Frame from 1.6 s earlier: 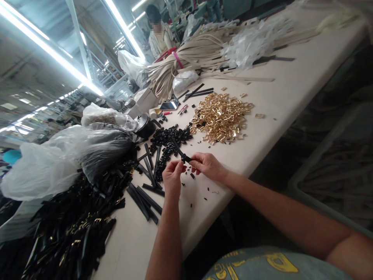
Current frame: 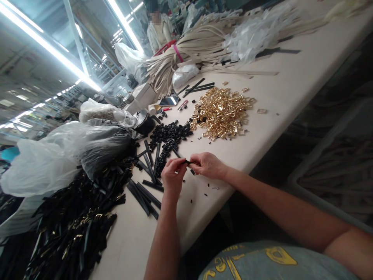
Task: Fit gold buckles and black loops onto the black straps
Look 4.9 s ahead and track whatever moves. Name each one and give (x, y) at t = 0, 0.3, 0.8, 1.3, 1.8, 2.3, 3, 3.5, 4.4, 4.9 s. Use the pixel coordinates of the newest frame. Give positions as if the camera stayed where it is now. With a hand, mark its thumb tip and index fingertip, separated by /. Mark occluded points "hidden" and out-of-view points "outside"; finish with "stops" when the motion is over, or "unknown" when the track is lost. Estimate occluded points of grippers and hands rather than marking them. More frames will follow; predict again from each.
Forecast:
black strap with loop and buckle: (183, 160) (184, 160) (185, 159) (185, 160) (186, 160) (185, 158) (184, 155) (183, 158) (179, 162) (110, 199)
left hand: (186, 164)/(185, 159) (186, 164)/(186, 160) (184, 162)/(182, 161) (186, 163)/(184, 160) (189, 164)/(187, 162) (189, 165)/(188, 161) (189, 162)/(187, 161) (181, 159)/(181, 164) (188, 163)/(187, 159) (119, 188)/(122, 187)
right hand: (190, 166)/(193, 169) (191, 165)/(194, 169) (191, 164)/(192, 167) (193, 164)/(189, 165) (193, 164)/(188, 164) (193, 164)/(187, 162) (189, 162)/(188, 163) (194, 161)/(192, 163) (187, 166)/(190, 168) unknown

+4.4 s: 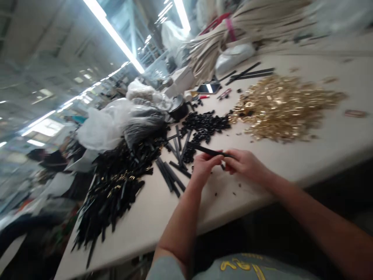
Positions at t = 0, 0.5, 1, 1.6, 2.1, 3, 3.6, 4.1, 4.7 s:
black strap with loop and buckle: (213, 153) (151, 165) (132, 177) (140, 171) stops
flat black strap: (175, 177) (175, 177) (175, 177) (174, 177) (169, 170) (212, 175) (240, 160) (226, 173) (230, 174)
left hand: (222, 157)/(220, 152) (152, 161)/(154, 162) (128, 175)/(130, 178) (163, 167)/(158, 166) (171, 162)/(168, 163) (189, 161)/(191, 162) (210, 171)/(207, 171) (203, 167)/(202, 167) (208, 171)/(204, 167)

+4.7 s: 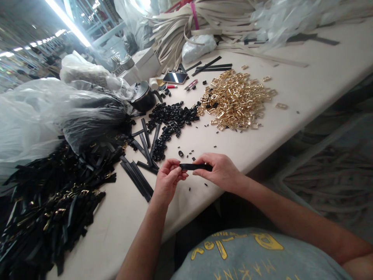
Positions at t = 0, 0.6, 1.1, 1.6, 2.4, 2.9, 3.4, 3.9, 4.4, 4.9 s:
flat black strap: (203, 167) (205, 170) (209, 165) (207, 169) (221, 158) (225, 160) (228, 158) (226, 160) stops
small black loop: hidden hidden hidden hidden hidden (178, 154) (188, 157) (197, 155) (196, 160) (200, 156)
left hand: (181, 167)/(177, 164) (188, 170)/(188, 165) (180, 169)/(182, 177) (181, 165)/(183, 173) unknown
right hand: (195, 171)/(194, 167) (194, 172)/(196, 173) (199, 166)/(201, 168) (193, 172)/(192, 165) (206, 156)/(206, 159) (204, 155)/(205, 158) (206, 152)/(206, 154) (204, 156)/(205, 158) (203, 161)/(203, 161) (203, 159)/(202, 153)

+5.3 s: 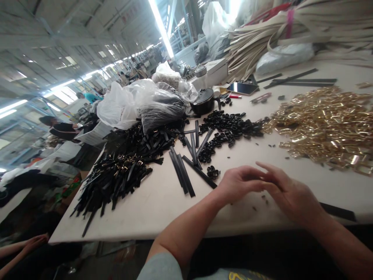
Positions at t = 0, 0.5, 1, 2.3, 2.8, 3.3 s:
flat black strap: (297, 194) (288, 188) (285, 189) (306, 227) (305, 230) (305, 233)
handful of gold buckles: hidden hidden hidden (347, 130) (340, 137) (286, 151)
left hand: (270, 185)/(264, 179) (222, 160)/(218, 158) (218, 173)/(218, 171) outside outside (317, 152)/(312, 152)
right hand: (263, 179)/(258, 164) (260, 177)/(264, 185) (258, 177)/(261, 185) (281, 210)/(284, 214) unknown

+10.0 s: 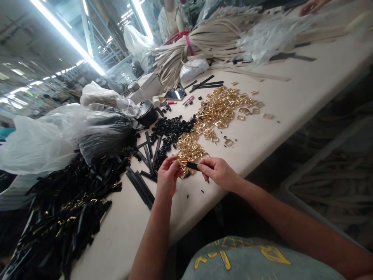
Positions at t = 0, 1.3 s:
flat black strap: (207, 170) (205, 187)
gold buckle: (182, 163) (191, 169)
left hand: (179, 161)/(177, 159) (187, 172)/(186, 169)

